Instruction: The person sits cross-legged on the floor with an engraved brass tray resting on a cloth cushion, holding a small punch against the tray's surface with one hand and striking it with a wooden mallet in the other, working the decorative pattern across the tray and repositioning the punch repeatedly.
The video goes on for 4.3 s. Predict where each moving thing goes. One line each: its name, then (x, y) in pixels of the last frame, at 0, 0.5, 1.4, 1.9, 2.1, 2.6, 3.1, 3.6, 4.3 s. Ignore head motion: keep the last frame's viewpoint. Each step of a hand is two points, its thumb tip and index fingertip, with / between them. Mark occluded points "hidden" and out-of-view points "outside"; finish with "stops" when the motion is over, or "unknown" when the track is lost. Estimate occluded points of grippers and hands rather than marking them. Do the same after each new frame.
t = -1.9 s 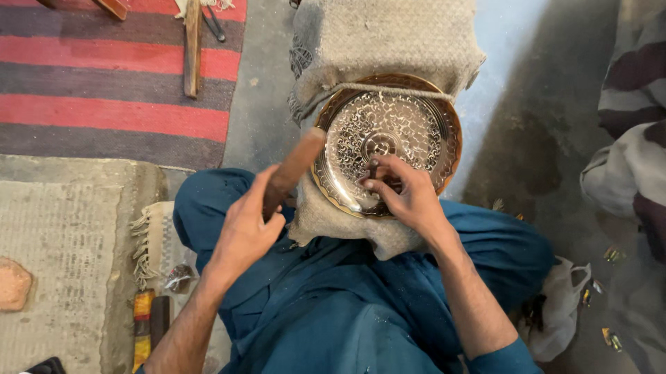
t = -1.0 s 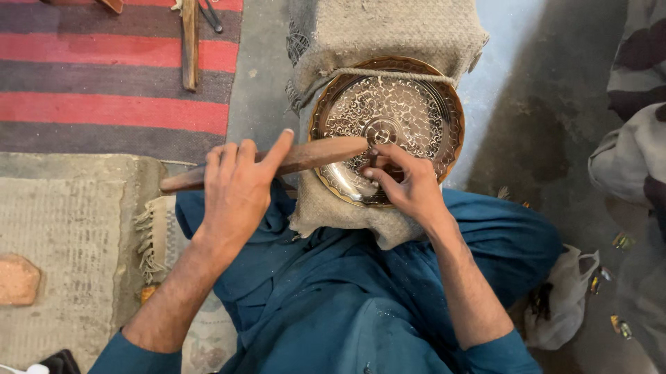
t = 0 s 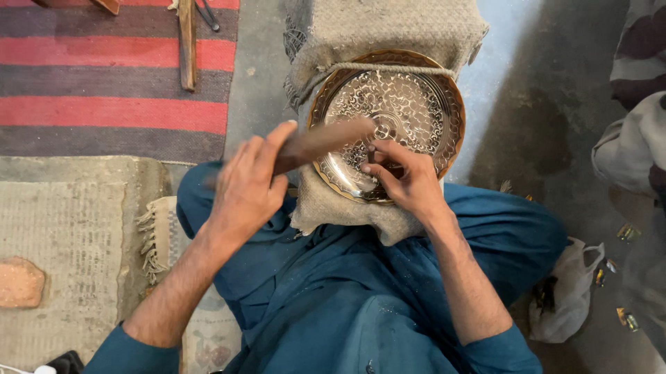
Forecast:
wooden mallet stick: (288, 155) (276, 162) (272, 160) (297, 163) (302, 154) (282, 145) (304, 142) (292, 147) (309, 133)
small metal punch: (371, 158) (373, 158) (372, 156) (385, 153) stops
left hand: (274, 174)/(292, 126) (272, 175)/(290, 128) (266, 166)/(290, 126) (287, 190)/(295, 138) (288, 183)/(301, 128) (272, 146)/(308, 113) (288, 167)/(309, 112) (281, 153)/(319, 112) (284, 152)/(311, 109)
right hand: (367, 169)/(372, 148) (369, 168)/(373, 145) (371, 168)/(373, 147) (380, 164)/(385, 142) stops

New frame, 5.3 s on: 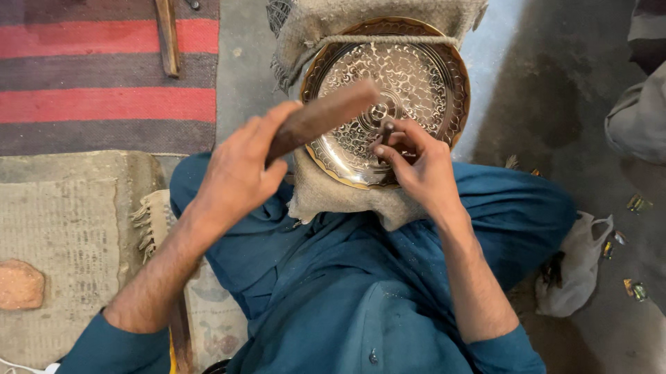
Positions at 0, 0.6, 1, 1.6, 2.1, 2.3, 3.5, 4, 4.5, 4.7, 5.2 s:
wooden mallet stick: (297, 129) (301, 125) (263, 125) (292, 131) (285, 132) (293, 128) (307, 133) (303, 120) (336, 100) (272, 103) (292, 114)
small metal punch: (386, 135) (384, 141) (387, 136) (384, 142) (384, 140) (386, 139) (398, 140) (400, 147) (398, 147) (401, 147) (397, 153)
left hand: (280, 161)/(292, 101) (282, 147)/(307, 90) (265, 133)/(300, 90) (281, 144)/(312, 94) (285, 143)/(309, 87) (287, 144)/(310, 89) (286, 160)/(304, 106) (292, 138)/(328, 84) (307, 123)/(350, 66) (292, 114)/(328, 82) (296, 124)/(345, 88)
right hand: (380, 149)/(384, 127) (379, 153)/(385, 128) (378, 150)/(386, 128) (379, 150)/(388, 130) (380, 150)/(387, 128) (381, 149)/(386, 128) (387, 152)/(397, 132) (386, 155)/(401, 139) stops

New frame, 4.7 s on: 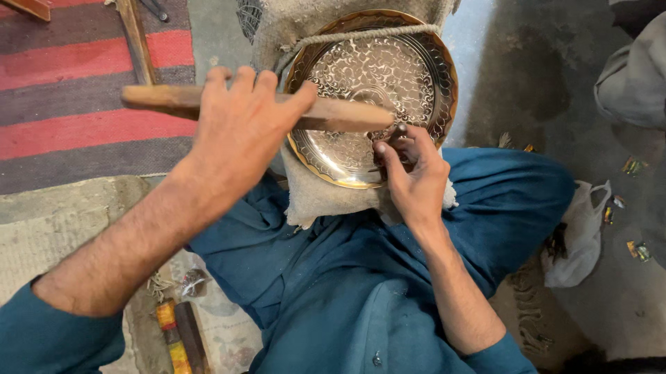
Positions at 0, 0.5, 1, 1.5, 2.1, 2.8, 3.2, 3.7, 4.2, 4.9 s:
wooden mallet stick: (258, 107) (282, 118) (320, 109) (280, 113) (268, 106) (277, 141) (266, 162) (270, 146) (259, 149) (257, 142)
small metal punch: (395, 136) (392, 143) (393, 137) (393, 136) (391, 136) (386, 136) (371, 137) stops
left hand: (280, 116)/(314, 79) (285, 126)/(331, 83) (287, 122)/(328, 79) (281, 120)/(322, 80) (284, 109)/(322, 62) (270, 173)/(273, 122) (259, 192)/(261, 148) (261, 172)/(267, 123) (266, 158)/(283, 100) (258, 150)/(280, 103)
right hand: (381, 146)/(395, 129) (380, 146)/(393, 132) (380, 147)/(393, 128) (380, 147)/(393, 127) (379, 147)/(396, 126) (377, 150)/(382, 122) (368, 151)/(368, 124) stops

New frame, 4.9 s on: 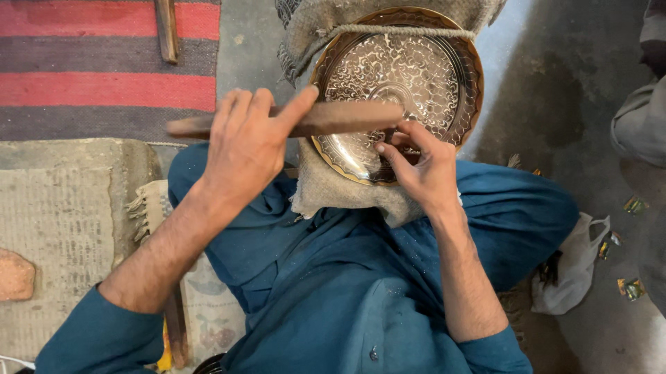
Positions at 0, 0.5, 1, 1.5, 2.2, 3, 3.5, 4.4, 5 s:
wooden mallet stick: (286, 121) (302, 110) (286, 122) (296, 116) (295, 104) (275, 279) (291, 287) stops
small metal punch: (388, 136) (388, 135) (388, 139) (388, 137) (385, 136) (401, 166) (395, 208) (508, 128) (506, 87)
left hand: (278, 131)/(309, 88) (281, 134)/(308, 85) (281, 133)/(309, 85) (278, 131)/(313, 82) (274, 132)/(308, 78) (278, 289)/(289, 261) (352, 195)/(356, 170) (337, 169)/(321, 150) (329, 84)/(315, 48)
right hand: (381, 148)/(390, 123) (382, 149)/(392, 122) (382, 150)/(389, 124) (384, 151)/(389, 123) (383, 150)/(387, 124) (424, 186)/(418, 157) (403, 216)/(393, 200) (485, 102)/(490, 84) (482, 50)/(473, 47)

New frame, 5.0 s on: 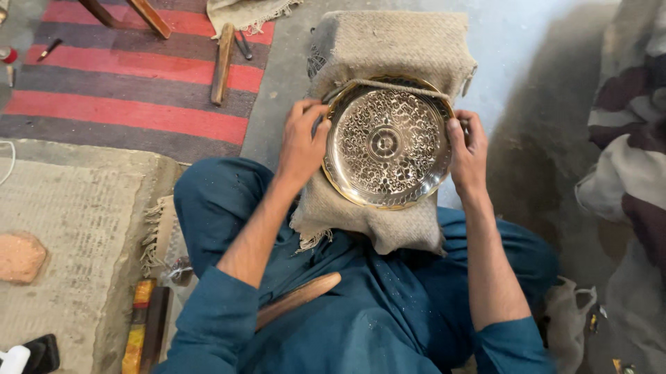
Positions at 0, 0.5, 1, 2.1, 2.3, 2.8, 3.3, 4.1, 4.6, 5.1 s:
wooden mallet stick: (281, 306) (281, 306) (281, 306) (281, 306) (275, 294) (263, 252) (299, 196) (295, 186) (302, 170) (296, 172)
small metal punch: (465, 131) (453, 178) (455, 177) (502, 163) (444, 162) (369, 167) stops
left hand: (336, 114)/(330, 90) (351, 158)/(294, 103) (234, 137)/(226, 130) (284, 221)/(273, 224) (278, 301)/(273, 275) (270, 265)/(274, 245) (298, 211)/(298, 174) (289, 200)/(300, 154) (295, 191)/(298, 142) (290, 185)/(303, 139)
right hand: (446, 103)/(442, 102) (438, 155)/(439, 152) (447, 163)/(449, 151) (492, 157)/(498, 147) (443, 168)/(447, 150) (372, 179)/(365, 158) (375, 178)/(367, 156) stops

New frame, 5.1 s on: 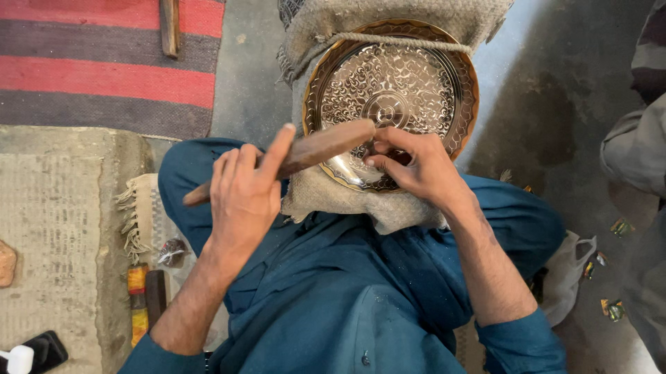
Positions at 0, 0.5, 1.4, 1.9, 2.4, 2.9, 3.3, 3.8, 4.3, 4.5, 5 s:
wooden mallet stick: (281, 162) (282, 153) (284, 172) (271, 167) (284, 168) (296, 146) (275, 158) (294, 150) (296, 149) (295, 147) (288, 162)
left hand: (276, 179)/(285, 125) (277, 176)/(280, 127) (275, 182)/(284, 133) (270, 176)/(277, 128) (281, 190)/(275, 140) (286, 173)/(292, 115) (270, 167)/(291, 119) (287, 175)/(286, 118) (281, 168)/(295, 119) stops

